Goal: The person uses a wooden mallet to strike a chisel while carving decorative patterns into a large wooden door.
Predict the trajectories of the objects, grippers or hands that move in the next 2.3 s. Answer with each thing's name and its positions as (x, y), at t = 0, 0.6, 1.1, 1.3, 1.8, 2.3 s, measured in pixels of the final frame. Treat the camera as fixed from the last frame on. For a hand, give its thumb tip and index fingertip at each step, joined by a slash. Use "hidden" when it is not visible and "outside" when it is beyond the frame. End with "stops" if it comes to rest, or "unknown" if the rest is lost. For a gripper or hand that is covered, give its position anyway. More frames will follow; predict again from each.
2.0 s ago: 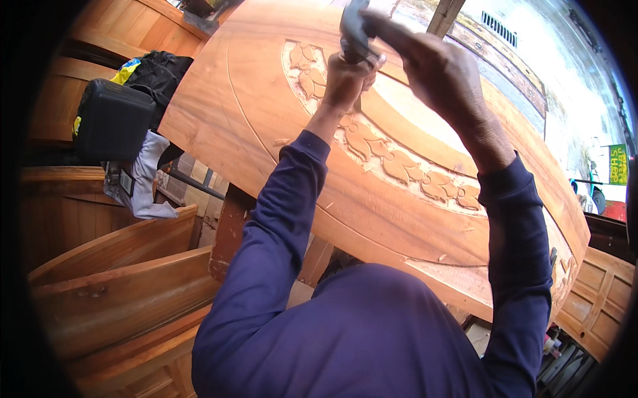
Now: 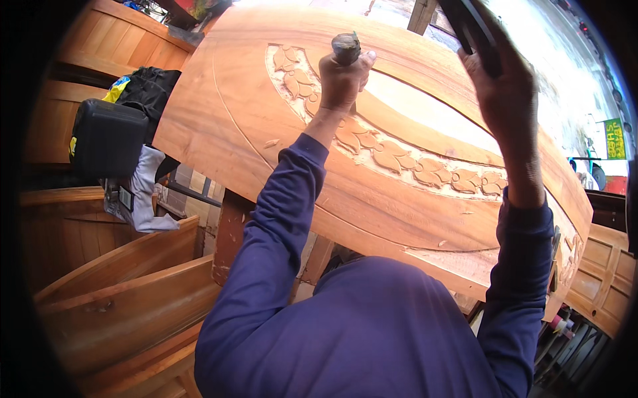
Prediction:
dark metal claw hammer: (473, 28) (372, 50) (463, 58) (486, 53) (372, 43) (455, 57)
wood-handled carving chisel: (349, 68) (354, 77) (351, 69) (358, 72) (362, 80) (359, 72)
left hand: (374, 55)/(362, 73) (384, 64)/(372, 79) (377, 58)/(366, 69) (383, 60)/(372, 72) (384, 66)/(377, 78) (385, 60)/(373, 75)
right hand: (468, 50)/(480, 6) (412, 70)/(382, 37) (467, 95)/(473, 47) (477, 81)/(493, 37) (411, 65)/(377, 36) (457, 85)/(463, 43)

